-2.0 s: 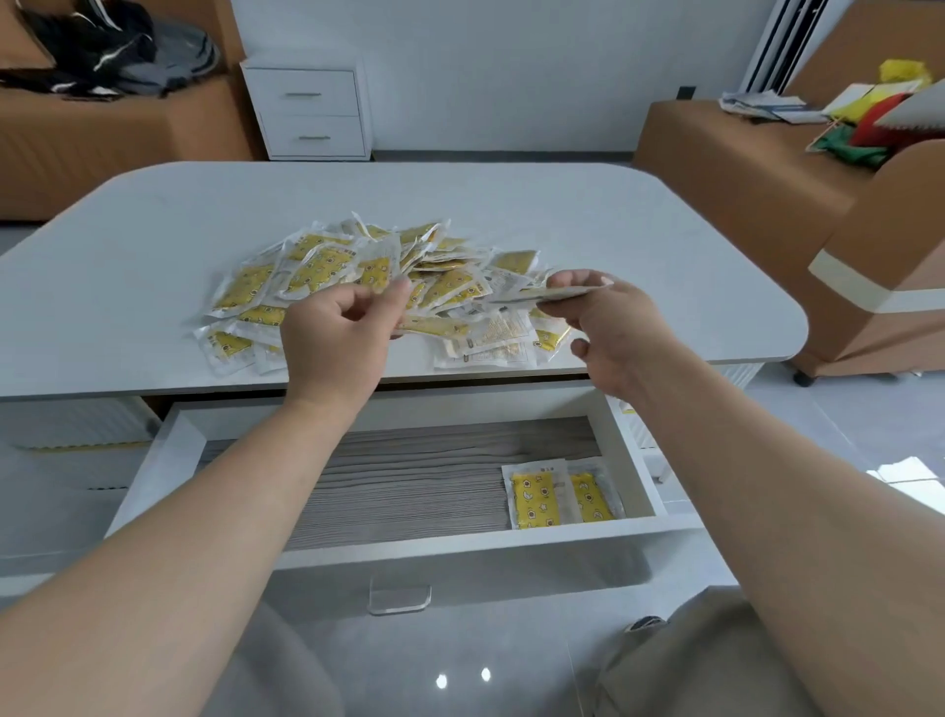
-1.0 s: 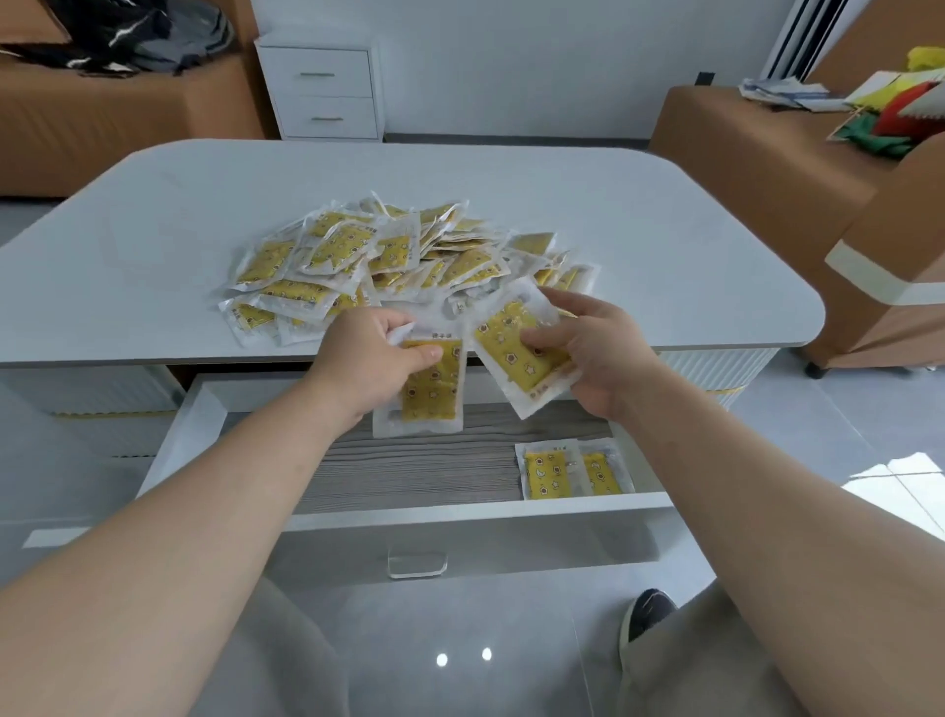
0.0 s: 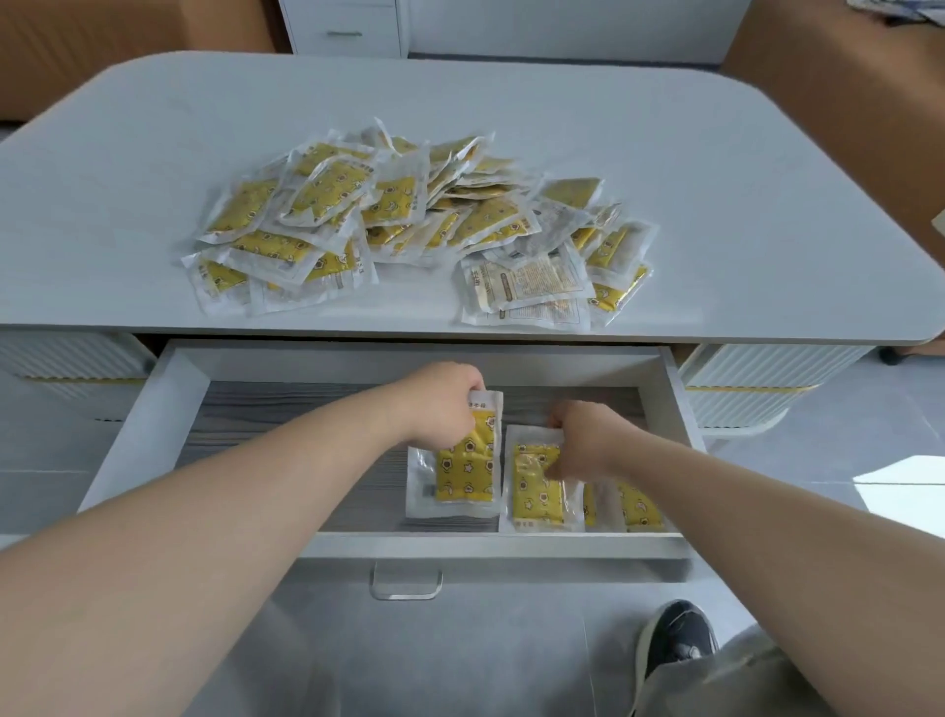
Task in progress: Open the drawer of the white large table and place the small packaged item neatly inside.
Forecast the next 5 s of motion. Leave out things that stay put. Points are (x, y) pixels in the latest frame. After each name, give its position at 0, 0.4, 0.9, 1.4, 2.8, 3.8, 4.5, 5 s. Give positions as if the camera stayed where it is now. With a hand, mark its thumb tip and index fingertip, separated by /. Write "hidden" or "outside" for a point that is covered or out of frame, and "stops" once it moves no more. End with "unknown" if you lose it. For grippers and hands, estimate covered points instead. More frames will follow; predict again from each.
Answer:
yellow sachet in clear wrapper: (462, 458) (482, 469) (513, 488) (521, 497) stops
yellow sachet in clear wrapper: (537, 480) (538, 484) (554, 491) stops
yellow sachet in clear wrapper: (527, 279) (527, 279) (527, 279) (527, 279) (533, 262) (393, 386) (390, 464) (416, 481)
yellow sachet in clear wrapper: (527, 315) (527, 315) (527, 315) (527, 315) (512, 279) (495, 392) (467, 477) (473, 484)
left hand: (463, 412)/(482, 403) (481, 436)/(492, 428) (508, 494)/(512, 423) (502, 345)/(494, 348) (480, 282)/(490, 283) (412, 366)/(389, 344) (392, 458)/(382, 438) (412, 473)/(402, 457)
right hand: (546, 475)/(553, 429) (537, 481)/(558, 422) (574, 448)/(597, 447) (577, 354)/(607, 348) (544, 262)/(549, 256) (507, 392)/(500, 355) (489, 470)/(492, 421) (510, 464)/(517, 403)

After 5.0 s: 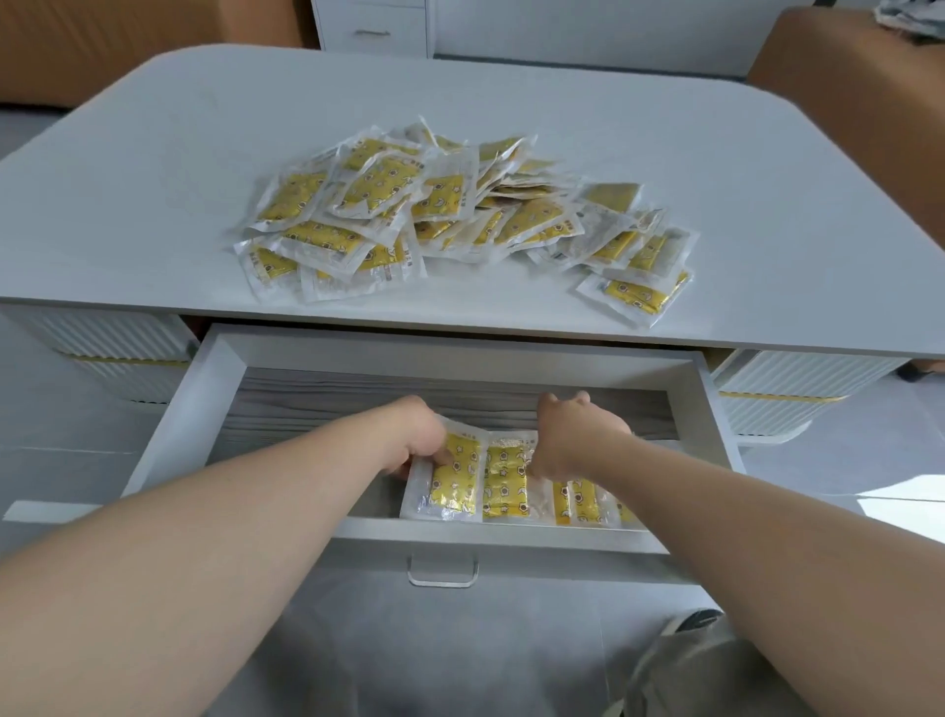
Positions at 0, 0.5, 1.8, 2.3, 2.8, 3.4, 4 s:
yellow sachet in clear wrapper: (452, 473) (457, 479) (470, 484) stops
yellow sachet in clear wrapper: (656, 253) (656, 253) (645, 256) (692, 237) (562, 277) (525, 303) (500, 355)
left hand: (447, 466)/(437, 449) (462, 467)/(419, 414) (554, 304)/(553, 293) (580, 309)/(573, 315) (580, 267)/(571, 265) (531, 307)/(530, 290) (523, 314)/(516, 324)
right hand: (545, 461)/(551, 402) (548, 441)/(554, 430) (662, 261)/(657, 255) (709, 249)/(737, 226) (614, 278)/(645, 275) (647, 332)/(655, 363) (629, 335)/(620, 334)

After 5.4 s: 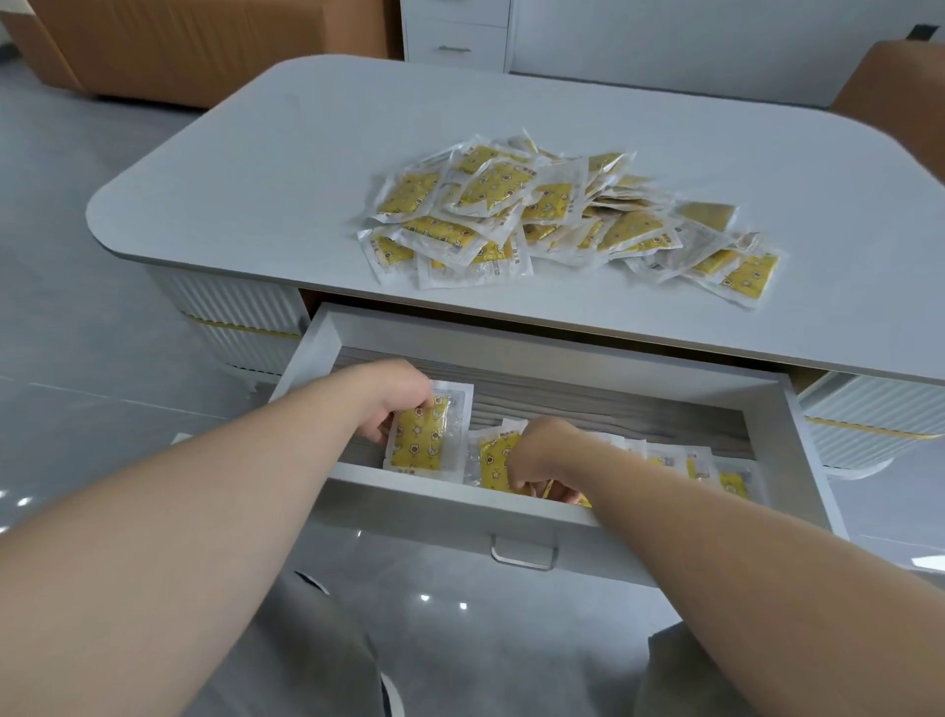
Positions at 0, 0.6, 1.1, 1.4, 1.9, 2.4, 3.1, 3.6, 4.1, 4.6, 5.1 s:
yellow sachet in clear wrapper: (425, 432) (449, 444) (465, 455) (470, 460) stops
yellow sachet in clear wrapper: (498, 458) (503, 461) (519, 463) (529, 465) stops
yellow sachet in clear wrapper: (493, 185) (493, 185) (493, 185) (493, 185) (493, 185) (501, 182) (571, 197) (605, 237) (545, 306) (542, 358) (509, 423)
yellow sachet in clear wrapper: hidden hidden hidden hidden hidden hidden (600, 163) (583, 190) (475, 280) (456, 387) (389, 408)
left hand: (426, 406)/(425, 408) (448, 448)/(445, 437) (471, 455)/(459, 435) (484, 462)/(456, 396) (488, 262)/(476, 273) (505, 226)/(471, 210) (536, 174)/(558, 147) (478, 251)/(501, 177) (482, 261)/(452, 233) (446, 387)/(484, 343) (379, 393)/(372, 379)
right hand: (526, 478)/(531, 489) (524, 478)/(518, 428) (531, 491)/(533, 420) (550, 473)/(550, 441) (544, 346)/(571, 360) (607, 268)/(608, 291) (611, 184)/(572, 241) (592, 235)/(587, 223) (525, 304)/(529, 288) (527, 350)/(526, 324) (511, 405)/(513, 394)

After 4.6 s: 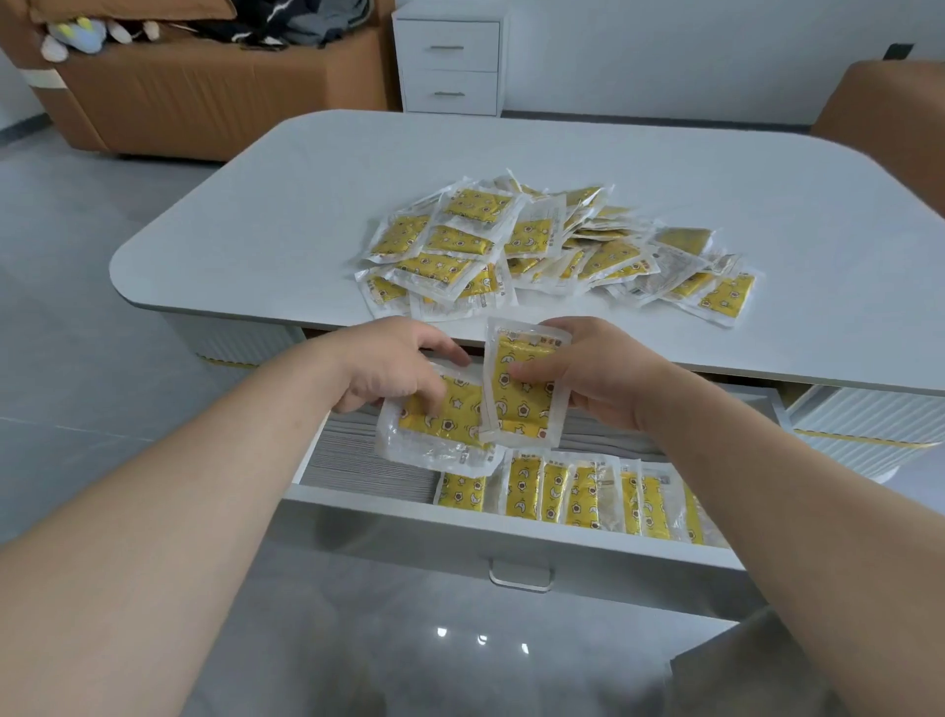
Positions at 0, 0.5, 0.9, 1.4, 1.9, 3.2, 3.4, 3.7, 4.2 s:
yellow sachet in clear wrapper: (524, 384) (500, 448) (455, 451) (436, 479) (445, 481) stops
yellow sachet in clear wrapper: (442, 415) (385, 438) (361, 431) (374, 451) (391, 466) (400, 470) stops
yellow sachet in clear wrapper: (532, 234) (532, 234) (532, 234) (532, 234) (532, 234) (532, 234) (532, 234) (531, 235) (560, 230)
yellow sachet in clear wrapper: (434, 269) (434, 269) (434, 269) (434, 269) (434, 269) (434, 269) (446, 267) (465, 273) (462, 250)
left hand: (434, 416)/(470, 373) (375, 424)/(369, 410) (344, 439)/(345, 425) (368, 450)/(370, 447) (387, 480)/(379, 477) (467, 292)/(442, 283) (458, 289)/(443, 294) (443, 288)/(452, 297) (446, 246)/(445, 261)
right hand: (509, 378)/(508, 353) (501, 430)/(503, 419) (462, 428)/(457, 415) (442, 461)/(444, 437) (465, 433)/(465, 422) (543, 256)/(551, 241) (539, 253)/(554, 235) (536, 250)/(533, 251) (583, 240)/(582, 228)

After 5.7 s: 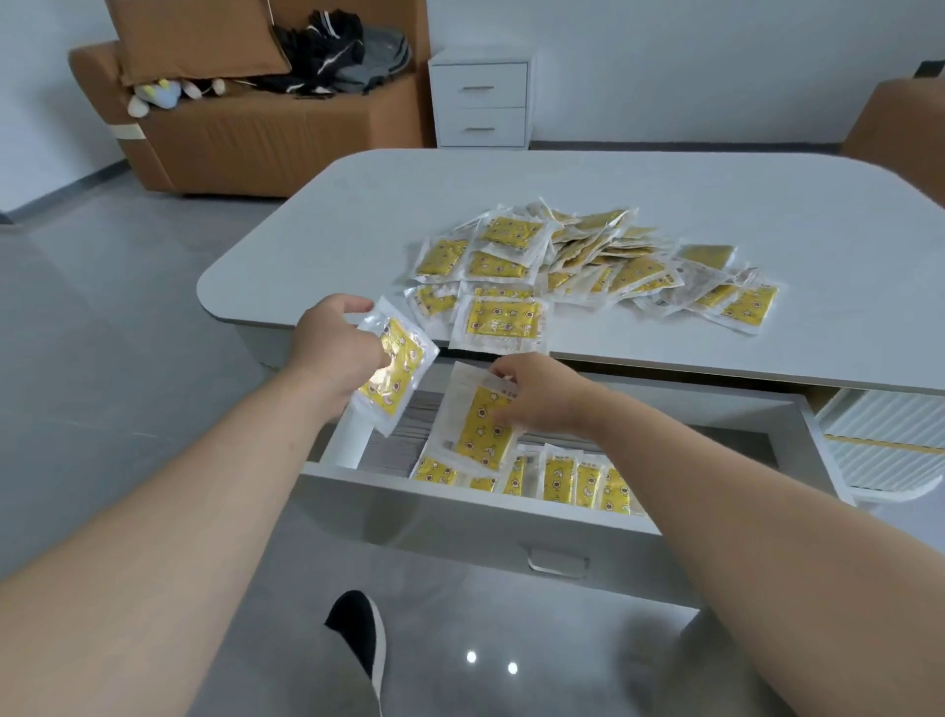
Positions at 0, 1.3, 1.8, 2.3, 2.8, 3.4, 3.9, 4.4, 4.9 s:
yellow sachet in clear wrapper: (481, 423) (425, 463) stops
yellow sachet in clear wrapper: (391, 365) (387, 448) (392, 460) (388, 457) (388, 457) (388, 457) (388, 457) hidden hidden
yellow sachet in clear wrapper: (502, 321) (502, 321) (502, 321) (502, 321) (501, 336) (487, 333) (413, 391) (389, 428) (380, 449)
yellow sachet in clear wrapper: (502, 291) (502, 291) (502, 291) (502, 291) (502, 291) (496, 309) (490, 324) (472, 334) (485, 415)
left hand: (383, 362)/(372, 306) (374, 425)/(406, 402) (369, 448)/(403, 438) (413, 355)/(421, 365) (455, 314)/(468, 288) (504, 336)/(478, 300) (419, 377)/(413, 370) (401, 407)/(405, 375) (378, 426)/(398, 423)
right hand: (493, 414)/(485, 386) (462, 433)/(464, 415) (479, 444)/(472, 437) (490, 386)/(502, 404) (539, 334)/(524, 347) (530, 288)/(516, 306) (500, 355)/(502, 313) (470, 341)/(482, 328) (511, 408)/(489, 400)

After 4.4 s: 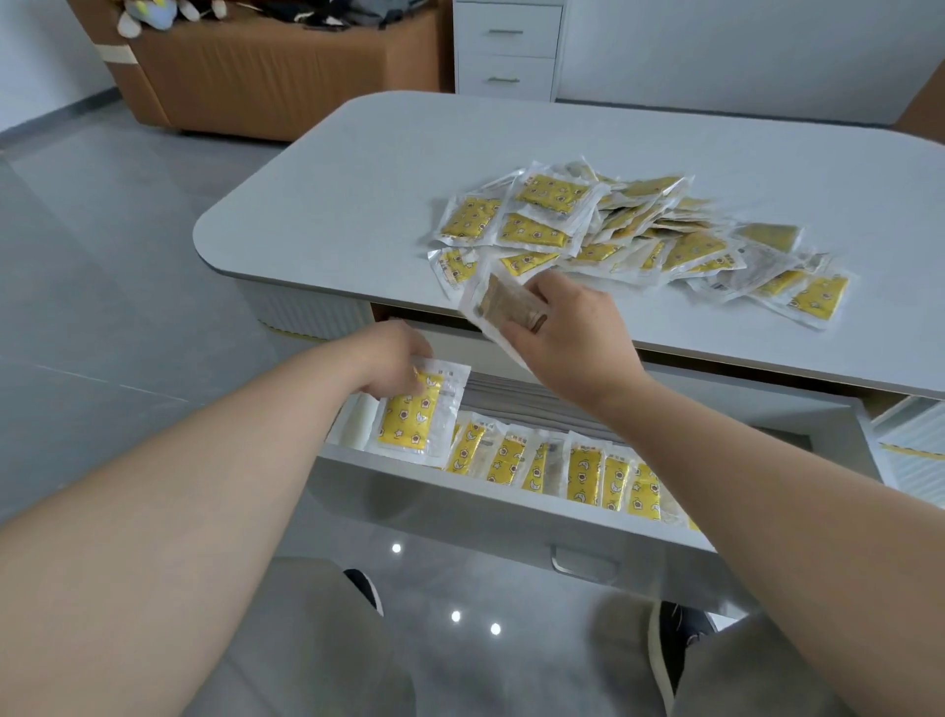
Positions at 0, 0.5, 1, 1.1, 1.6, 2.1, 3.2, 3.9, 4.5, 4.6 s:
yellow sachet in clear wrapper: (415, 409) (403, 431) (408, 430) (400, 433) (400, 433) (400, 433) hidden hidden hidden hidden
yellow sachet in clear wrapper: (506, 306) (512, 395) (499, 387) (487, 384) (437, 426) (437, 443) hidden hidden hidden hidden
yellow sachet in clear wrapper: hidden hidden hidden hidden hidden hidden (628, 221) (677, 222) (666, 264) (649, 291)
yellow sachet in clear wrapper: (594, 254) (594, 254) (594, 254) (594, 254) (594, 254) (594, 254) (594, 254) (648, 265) (663, 211) (638, 233)
left hand: (422, 384)/(427, 347) (393, 401)/(414, 398) (410, 405)/(419, 394) (440, 389)/(432, 400) (423, 421)/(429, 409) (424, 459)/(419, 402) (572, 248)/(569, 234) (610, 271)/(609, 266) (656, 217)/(638, 244) (630, 250)/(619, 250)
right hand: (511, 316)/(525, 302) (547, 394)/(522, 382) (509, 381)/(506, 385) (492, 383)/(495, 387) (488, 422)/(467, 405) (530, 349)/(517, 358) (619, 225)/(616, 219) (701, 234)/(711, 220) (710, 241)/(730, 203) (684, 264)/(709, 222)

